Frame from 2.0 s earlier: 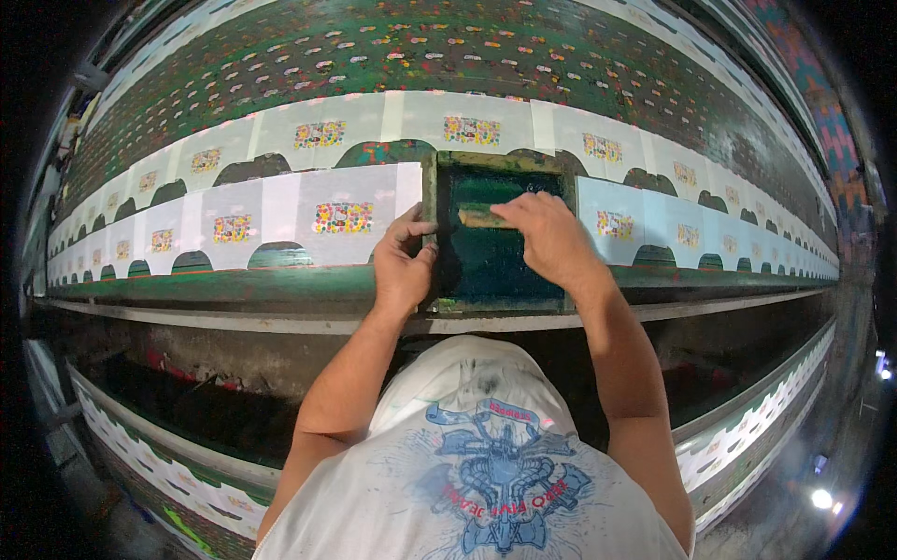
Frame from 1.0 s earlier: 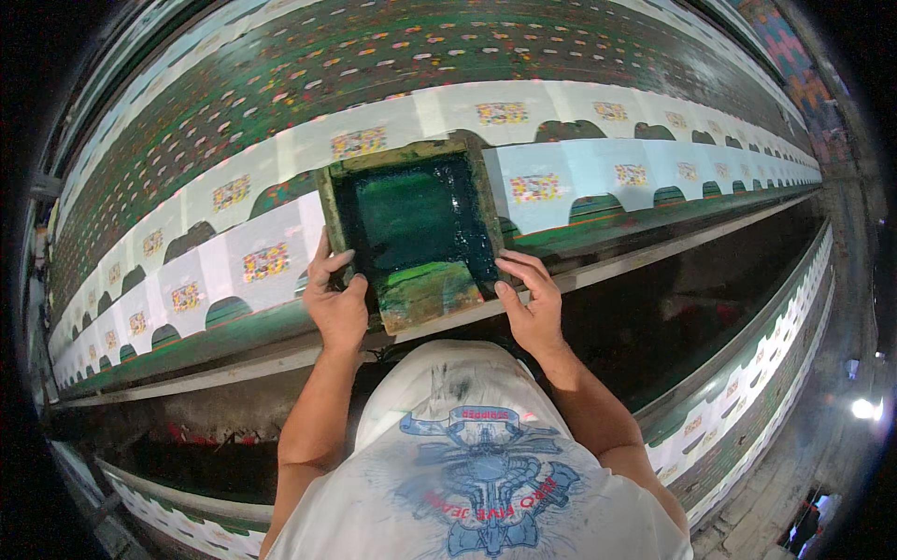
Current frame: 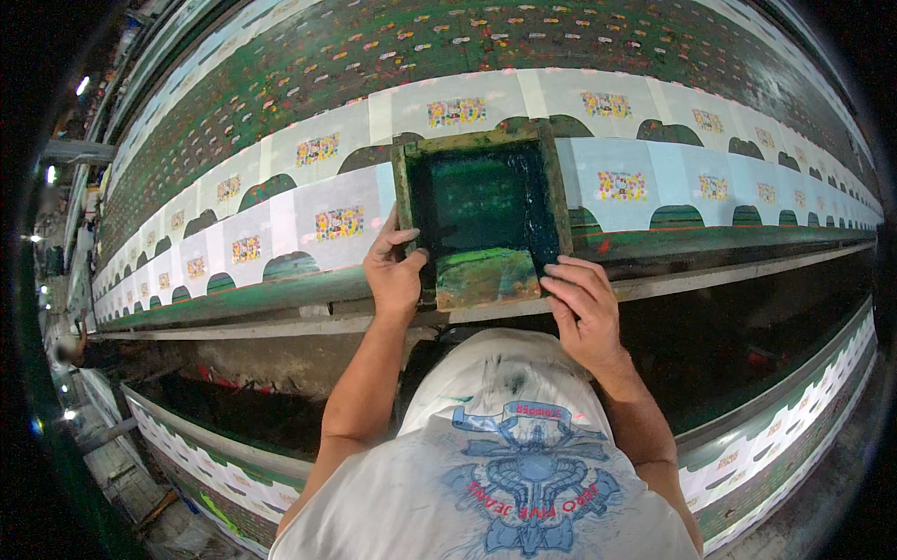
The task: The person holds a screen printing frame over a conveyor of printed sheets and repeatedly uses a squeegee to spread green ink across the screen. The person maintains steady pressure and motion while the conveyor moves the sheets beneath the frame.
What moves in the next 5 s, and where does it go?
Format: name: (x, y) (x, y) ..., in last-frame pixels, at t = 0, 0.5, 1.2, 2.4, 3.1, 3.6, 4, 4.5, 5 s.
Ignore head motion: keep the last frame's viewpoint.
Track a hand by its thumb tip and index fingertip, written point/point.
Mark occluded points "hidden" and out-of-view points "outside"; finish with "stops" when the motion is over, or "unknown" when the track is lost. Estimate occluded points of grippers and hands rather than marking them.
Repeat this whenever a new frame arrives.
wooden screen printing frame with green ink: (484, 216) (487, 212) (497, 215) (493, 210) (621, 204) (613, 202) (615, 197) (620, 201) (622, 204)
ink-stained wooden squeegee: (486, 277) (481, 272) (475, 166) (502, 279) (624, 258) (636, 259) (633, 249) (626, 200) (621, 197)
left hand: (422, 253)/(418, 232) (432, 252)/(427, 238) (435, 240)/(425, 212) (434, 251)/(430, 222) (554, 233)/(552, 204) (557, 232)/(557, 210) (561, 234)/(562, 218) (566, 235)/(567, 218) (562, 225)/(563, 209)
right hand: (548, 300)/(546, 281) (507, 292)/(488, 270) (508, 171)/(482, 157) (566, 289)/(572, 262) (680, 279)/(683, 259) (664, 291)/(662, 274) (655, 275)/(640, 253) (657, 204)/(638, 193) (653, 210)/(628, 189)

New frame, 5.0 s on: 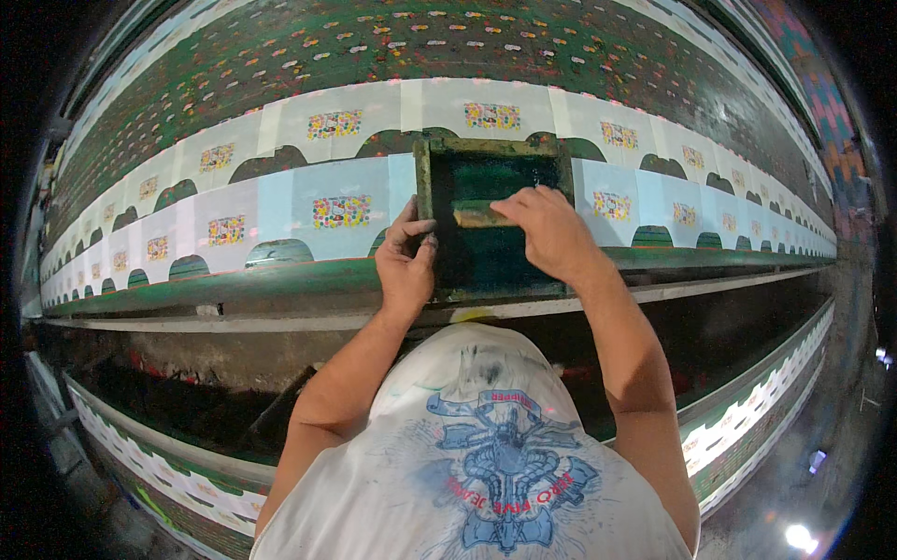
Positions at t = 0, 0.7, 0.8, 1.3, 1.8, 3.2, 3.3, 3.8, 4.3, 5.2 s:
wooden screen printing frame with green ink: (496, 220) (495, 219) (494, 214) (589, 217) (611, 221) (604, 218) (605, 219) (609, 221) (613, 221) (680, 228)
ink-stained wooden squeegee: (491, 213) (491, 280) (495, 281) (591, 271) (607, 271) (607, 180) (607, 186) (615, 258) (614, 273) (679, 269)
left hand: (429, 239)/(430, 224) (429, 253)/(433, 224) (427, 252)/(431, 227) (533, 242)/(539, 225) (551, 243)/(557, 226) (549, 232)/(548, 209) (549, 232)/(549, 210) (556, 236)/(556, 212) (557, 246)/(565, 219) (635, 243)/(639, 231)
right hand: (527, 228)/(499, 205) (509, 309)/(513, 281) (532, 298)/(540, 276) (638, 278)/(639, 264) (653, 283)/(655, 269) (630, 190)/(611, 173) (630, 199)/(611, 180) (634, 271)/(618, 251) (637, 294)/(645, 268) (708, 285)/(712, 272)

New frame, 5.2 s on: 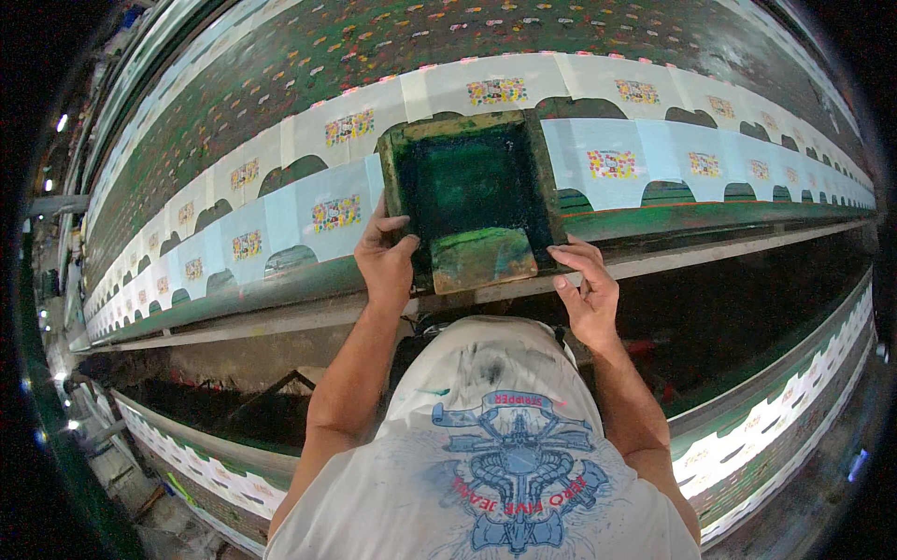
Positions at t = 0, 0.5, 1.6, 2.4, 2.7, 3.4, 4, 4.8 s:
wooden screen printing frame with green ink: (471, 202) (475, 202) (481, 195) (478, 195) (476, 202) (590, 181) (611, 182) (602, 179)
ink-stained wooden squeegee: (482, 260) (487, 260) (463, 166) (479, 253) (480, 263) (601, 240) (621, 239) (623, 228)
left hand: (411, 239)/(405, 224) (418, 239)/(410, 229) (415, 221)/(409, 204) (422, 225)/(411, 201) (426, 239)/(418, 211) (532, 214)/(528, 191) (553, 215)/(549, 198) (551, 213)/(547, 198)
right hand: (552, 278)/(554, 255) (552, 286)/(552, 268) (497, 167)/(471, 158) (511, 268)/(479, 246) (504, 294)/(494, 261) (652, 259)/(658, 237) (671, 267)/(677, 243) (648, 249)/(634, 231)

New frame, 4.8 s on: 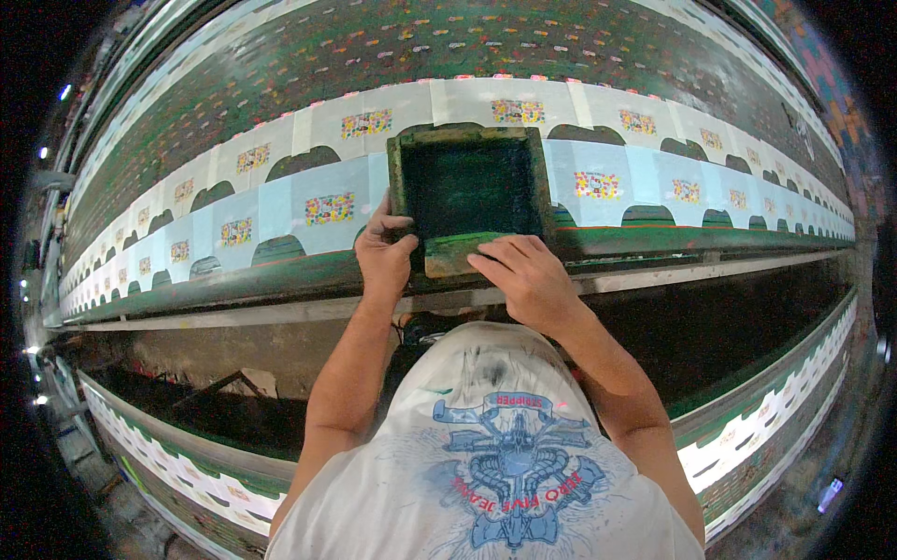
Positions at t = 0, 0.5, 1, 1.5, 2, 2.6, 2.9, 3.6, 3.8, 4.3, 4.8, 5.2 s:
wooden screen printing frame with green ink: (471, 204) (474, 204) (477, 208) (477, 207) (471, 209) (572, 198) (595, 203) (600, 202) (580, 199) (590, 203) stops
ink-stained wooden squeegee: (467, 255) (465, 204) (466, 196) (475, 265) (482, 270) (581, 257) (599, 256) (600, 253) (611, 253) (605, 225) (593, 165) (601, 238)
left hand: (413, 239)/(408, 224) (408, 224)/(408, 209) (412, 228)/(409, 213) (417, 230)/(412, 209) (418, 244)/(417, 219) (515, 225)/(516, 207) (537, 226)/(536, 213) (526, 223)/(523, 210) (529, 224)/(526, 212) (538, 225)/(536, 216) (538, 221)/(539, 205) (538, 219)/(538, 204)
right hand: (498, 278)/(479, 259) (501, 203)/(478, 195) (500, 206)/(472, 188) (495, 288)/(476, 258) (540, 277)/(548, 254) (631, 275)/(638, 253) (651, 276)/(655, 255) (656, 273)/(660, 259) (623, 278)/(621, 260) (626, 231)/(611, 220) (618, 178)/(596, 159) (619, 252)/(602, 231)

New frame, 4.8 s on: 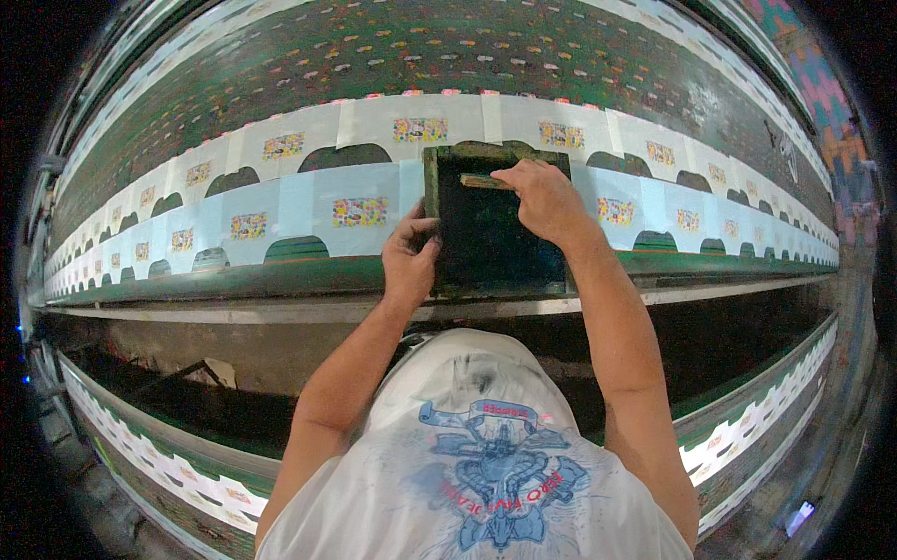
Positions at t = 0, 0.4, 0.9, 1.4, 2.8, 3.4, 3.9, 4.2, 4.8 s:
wooden screen printing frame with green ink: (498, 223) (497, 222) (499, 221) (555, 217) (597, 227) (610, 222) stops
ink-stained wooden squeegee: (495, 182) (494, 260) (499, 277) (559, 276) (629, 278) (620, 264) (618, 189) (618, 192) (620, 267)
left hand: (437, 239)/(436, 223) (436, 238)/(435, 223) (438, 248)/(438, 219) (495, 243)/(501, 224) (552, 248)/(551, 239) (564, 241)/(562, 229) (566, 238)/(570, 223) (565, 241)/(570, 228) (565, 236)/(568, 216)
right hand: (523, 195)/(500, 176) (514, 275)/(496, 253) (508, 306)/(513, 275) (608, 291)/(612, 273) (643, 303)/(646, 289) (637, 271)/(624, 256) (640, 197)/(622, 182) (641, 200)/(621, 184) (637, 280)/(621, 260)

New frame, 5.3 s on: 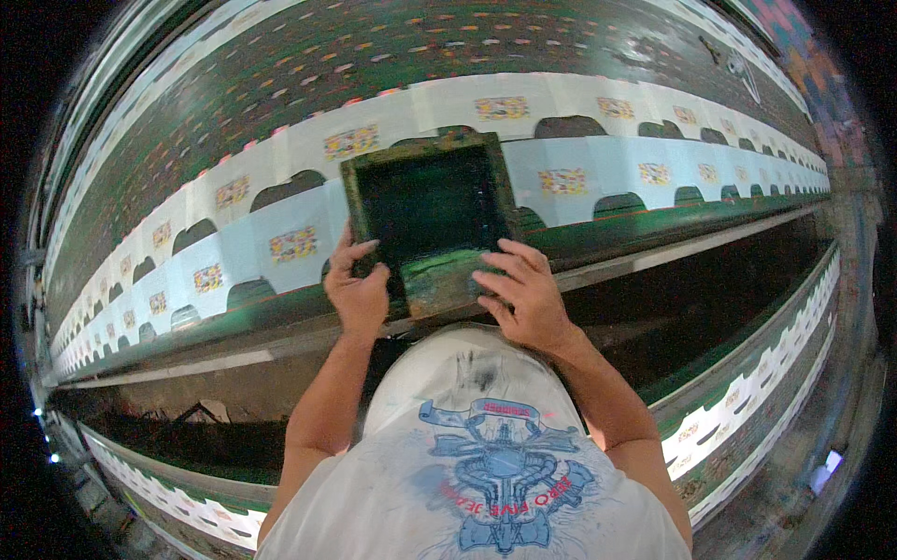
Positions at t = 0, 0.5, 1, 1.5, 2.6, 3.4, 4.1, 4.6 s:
wooden screen printing frame with green ink: (432, 221) (545, 197) (560, 196) (563, 198) (560, 198) (557, 199) (637, 186) (652, 187)
ink-stained wooden squeegee: (447, 281) (562, 252) (572, 249) (575, 250) (556, 158) (576, 254) (648, 234) (660, 231)
left hand: (379, 265)/(374, 244) (488, 233)/(485, 219) (499, 237)/(493, 221) (499, 238)/(493, 229) (503, 223)/(503, 211) (511, 232)/(505, 208) (589, 212)/(590, 199) (607, 213)/(606, 204)
right hand: (486, 303)/(480, 275) (609, 261)/(615, 237) (629, 267)/(629, 245) (626, 268)/(626, 251) (585, 165)/(560, 152) (589, 279)/(580, 254) (682, 241)/(685, 221) (697, 239)/(696, 222)

